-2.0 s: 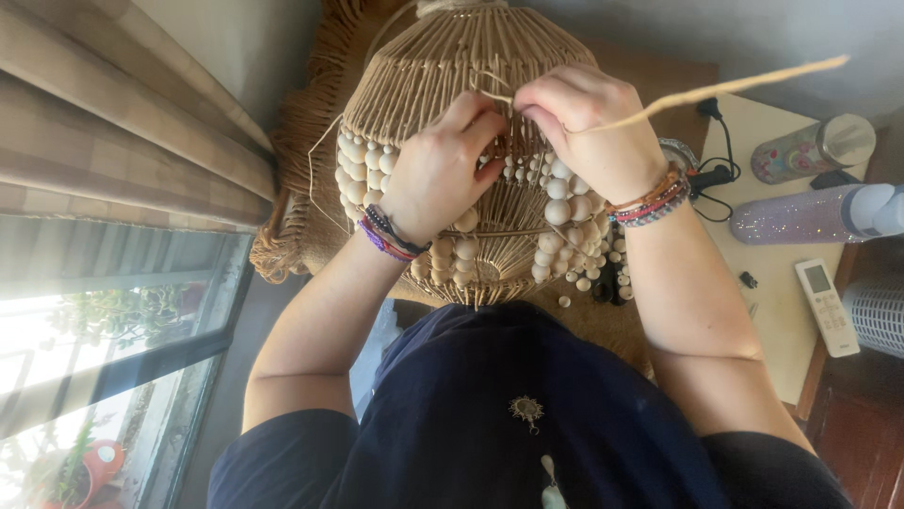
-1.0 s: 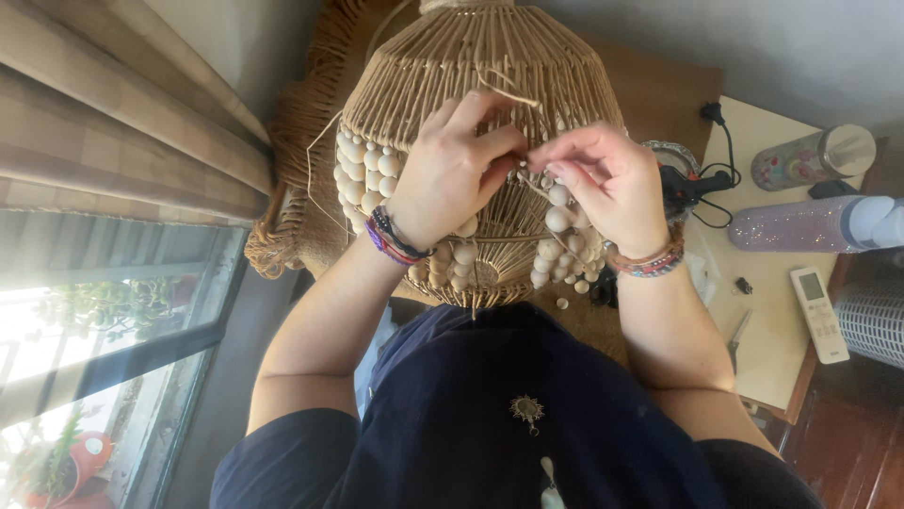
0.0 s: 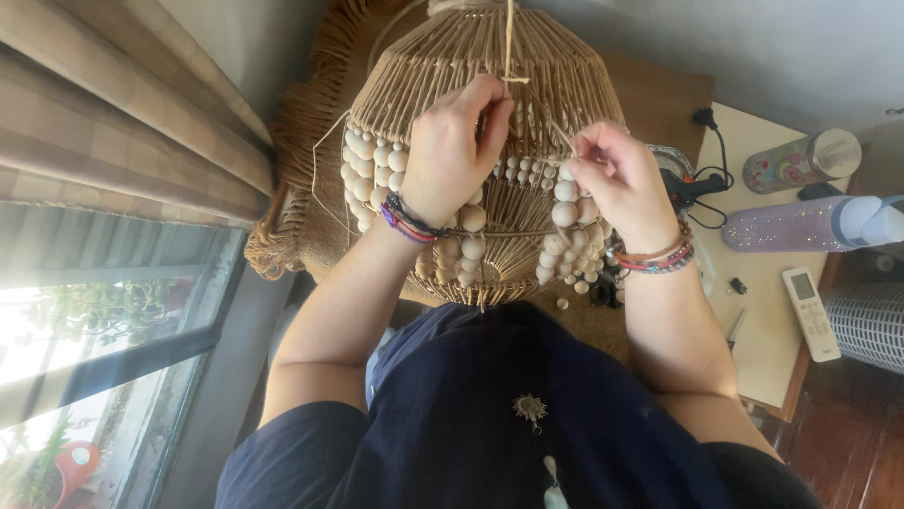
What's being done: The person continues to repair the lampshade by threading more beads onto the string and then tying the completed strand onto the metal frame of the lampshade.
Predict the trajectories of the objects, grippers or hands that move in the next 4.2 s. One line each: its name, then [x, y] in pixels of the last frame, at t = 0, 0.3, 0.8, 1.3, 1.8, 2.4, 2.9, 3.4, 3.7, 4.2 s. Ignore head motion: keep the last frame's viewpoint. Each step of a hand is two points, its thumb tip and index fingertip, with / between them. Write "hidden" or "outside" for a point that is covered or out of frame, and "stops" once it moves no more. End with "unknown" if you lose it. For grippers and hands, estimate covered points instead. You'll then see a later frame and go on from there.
woven lampshade with wooden beads: [483, 153] [484, 154] [487, 151] [488, 149] [497, 166] [497, 166] [497, 166] [497, 166] [497, 166] [499, 183]
length of tan twine: [562, 136] [538, 197] [521, 208] [514, 292] [562, 353] [602, 354] [645, 372] [603, 343] [574, 390] [519, 370]
left hand: [503, 105]/[502, 113] [505, 101]/[503, 103] [506, 104]/[499, 108] [511, 120]/[489, 86] [547, 282]/[543, 277] [582, 337]/[583, 332] [649, 373]/[663, 367] [592, 336]/[599, 332] [537, 356]/[543, 351] [497, 269]/[498, 255]
right hand: [572, 164]/[576, 168] [579, 186]/[575, 191] [531, 190]/[531, 182] [521, 285]/[516, 271] [575, 372]/[557, 375] [612, 354]/[622, 378] [638, 366]/[643, 356] [609, 349]/[603, 338] [566, 370]/[561, 336] [526, 368]/[528, 366]

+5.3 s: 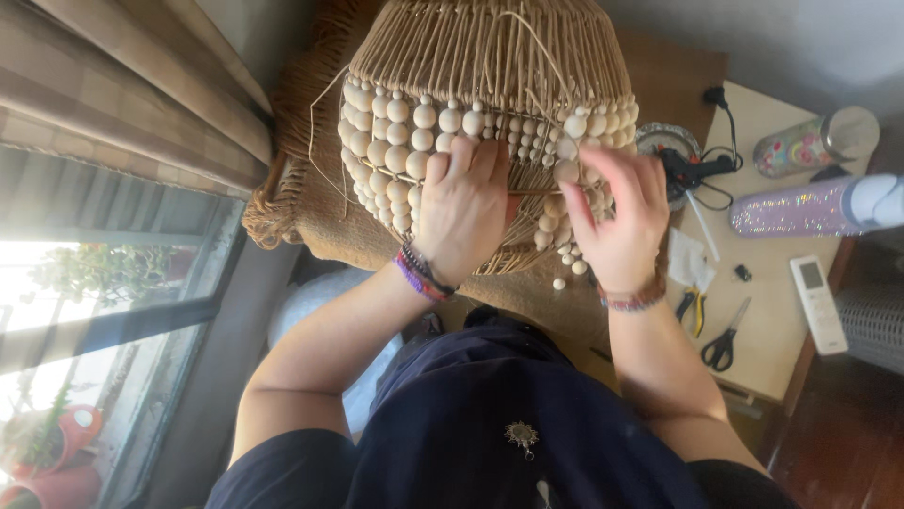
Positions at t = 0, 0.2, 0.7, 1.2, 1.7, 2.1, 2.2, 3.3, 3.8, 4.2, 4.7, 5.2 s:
woven lampshade with wooden beads: [489, 124] [486, 124] [488, 107] [487, 107] [472, 115] [471, 117] [472, 118] [475, 106] [476, 104] [480, 103] [481, 108] [481, 96]
length of tan twine: [576, 170] [569, 158] [549, 129] [529, 98] [518, 169] [506, 151] [505, 137] [524, 79] stops
left hand: [510, 197]/[499, 145] [525, 199]/[507, 151] [518, 107]/[518, 81] [498, 123]/[507, 110] [483, 174]/[478, 145] [486, 160]/[482, 135] [489, 158]/[483, 130] [497, 122]/[499, 90] [495, 117]/[496, 100] [497, 113]/[493, 97] [501, 129]/[506, 92] [504, 102]/[501, 103]
right hand: [559, 176]/[573, 150] [552, 110]/[547, 93] [557, 82]/[554, 77] [548, 90]/[539, 88] [549, 156]/[535, 159] [524, 149]/[519, 145] [530, 134]/[518, 136] [529, 68]/[540, 68] [532, 73]/[535, 73] [541, 83]/[538, 82] [539, 79]/[544, 67] [544, 85]/[540, 80]

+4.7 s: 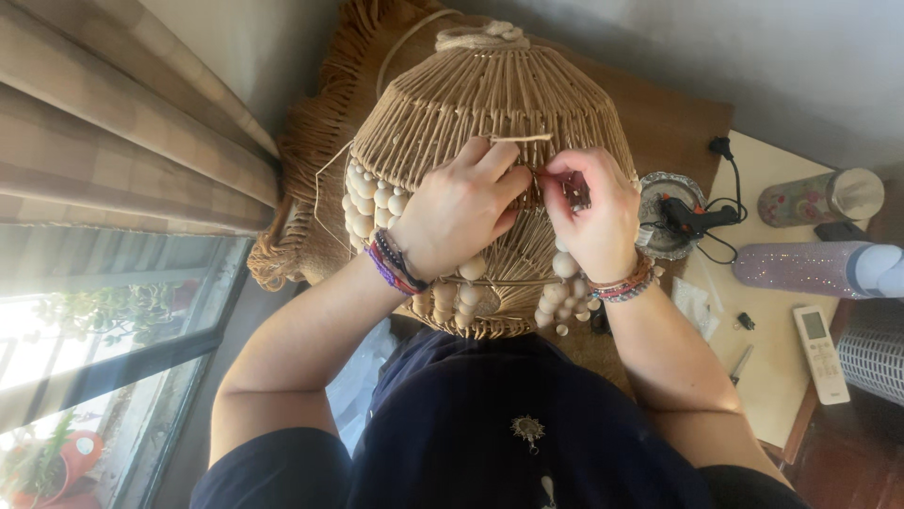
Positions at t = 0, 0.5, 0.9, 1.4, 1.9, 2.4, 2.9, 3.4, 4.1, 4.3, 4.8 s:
length of tan twine: [538, 174] [538, 180] [532, 184] [535, 185] [525, 173] [541, 175] [552, 204] [547, 201] [608, 217] [619, 223] [585, 263]
left hand: [508, 212]/[515, 182] [513, 197]/[510, 200] [507, 195]/[510, 199] [503, 205]/[513, 183] [507, 201]/[510, 197] [519, 200]/[527, 195] [538, 198]/[541, 201] [530, 191]/[542, 198] [538, 195]/[546, 191] [567, 182]/[577, 178] [505, 213]/[520, 205]
right hand: [548, 172]/[554, 166] [552, 181]/[549, 179] [545, 189]/[537, 179] [552, 183]/[545, 181] [545, 165]/[538, 171] [556, 160]/[536, 150] [560, 204]/[550, 191] [547, 263]/[552, 275] [574, 241]/[561, 200] [550, 184]/[549, 173] [539, 181]/[539, 180]

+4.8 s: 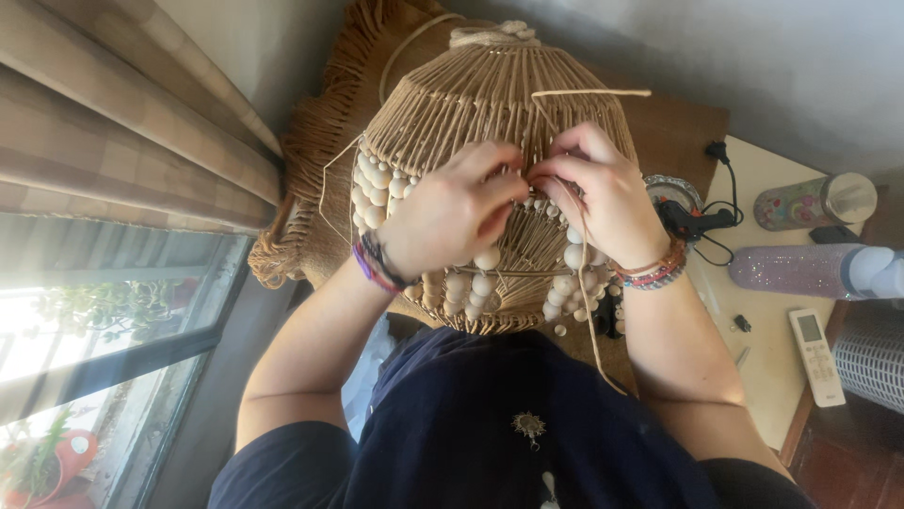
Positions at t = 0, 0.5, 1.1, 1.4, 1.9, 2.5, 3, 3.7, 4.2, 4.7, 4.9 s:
length of tan twine: [583, 254] [523, 316] [537, 272] [571, 343] [592, 362] [549, 365] [545, 363] [554, 352] [571, 362] [539, 325] [546, 326]
left hand: [505, 206]/[520, 197] [533, 299]/[524, 288] [507, 245]/[506, 236] [539, 209]/[538, 192] [539, 194]/[531, 195] [537, 194]/[534, 199] [519, 192]/[525, 188] [521, 214]/[540, 194] [594, 376]/[623, 351] [546, 323]/[552, 344] [550, 333]/[559, 342]
right hand: [539, 175]/[539, 173] [559, 218]/[557, 205] [599, 348]/[571, 322] [641, 391]/[614, 364] [680, 407]/[653, 375] [625, 386]/[599, 360] [616, 373]/[591, 350] [632, 352]/[602, 327] [657, 375]/[639, 354] [684, 398]/[675, 388] [631, 388]/[626, 369]

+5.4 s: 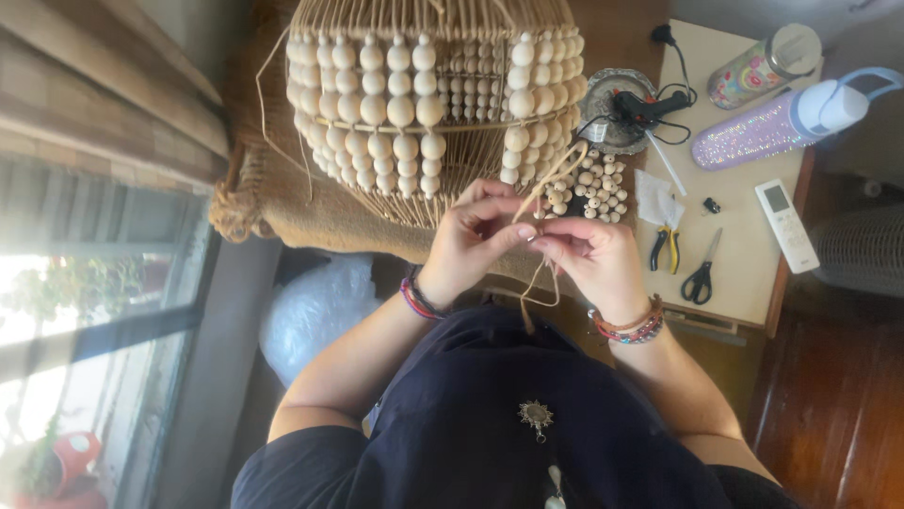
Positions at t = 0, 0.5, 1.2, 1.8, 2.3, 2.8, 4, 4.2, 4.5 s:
length of tan twine: [534, 219] [545, 232] [478, 234] [486, 226] [484, 176] outside outside outside outside
left hand: [532, 229]/[532, 204] [428, 135]/[424, 127] [440, 27]/[433, 48] [439, 2]/[471, 20] outside outside outside outside outside
right hand: [540, 242]/[541, 233] [535, 246]/[534, 242] [485, 262]/[483, 255] [495, 263]/[493, 256] [528, 245]/[519, 231] [477, 61]/[467, 46] [458, 89]/[444, 57] [457, 80]/[469, 52] [455, 73]/[458, 51]

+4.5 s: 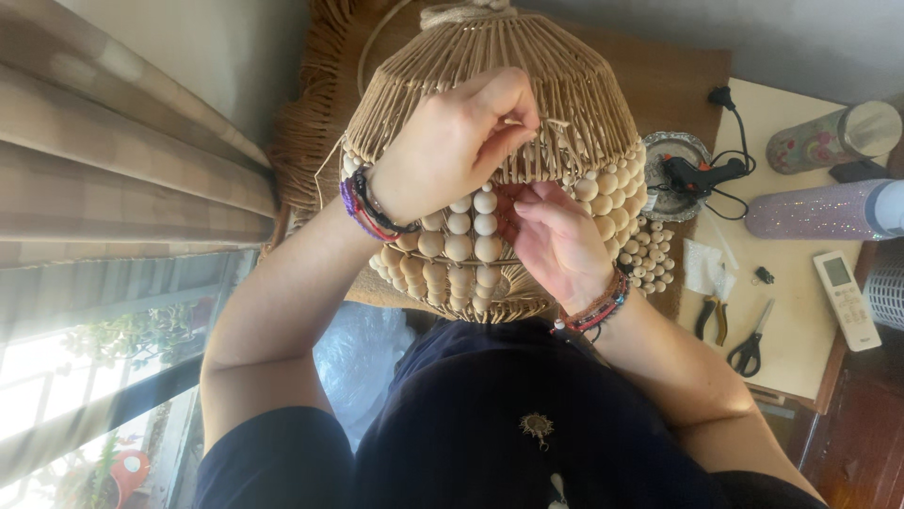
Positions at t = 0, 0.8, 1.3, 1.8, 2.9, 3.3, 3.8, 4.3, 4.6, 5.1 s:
woven lampshade with wooden beads: [492, 167] [500, 172] [498, 187] [512, 189] [514, 170] [509, 172] [508, 170] [500, 168] [501, 170] [485, 177]
length of tan twine: [554, 141] [500, 218] [568, 167] [567, 169] [583, 123] [578, 122] [572, 120] [551, 112] [543, 109] [523, 213]
left hand: [521, 122]/[521, 128] [496, 289]/[512, 298] [551, 197]/[559, 183] [536, 185]/[545, 187] [526, 125]/[522, 148] [547, 139]/[529, 164] [521, 125]/[487, 165] [503, 139]/[488, 167] [524, 141]/[521, 155] [513, 179]/[511, 175]
right hand: [517, 206]/[523, 192] [514, 285]/[508, 270] [508, 275]/[512, 245] [529, 246]/[539, 229] [530, 244]/[536, 216] [527, 238]/[518, 189] [520, 228]/[494, 199] [510, 219]/[494, 187] [508, 205]/[505, 203] [546, 233]/[549, 241]

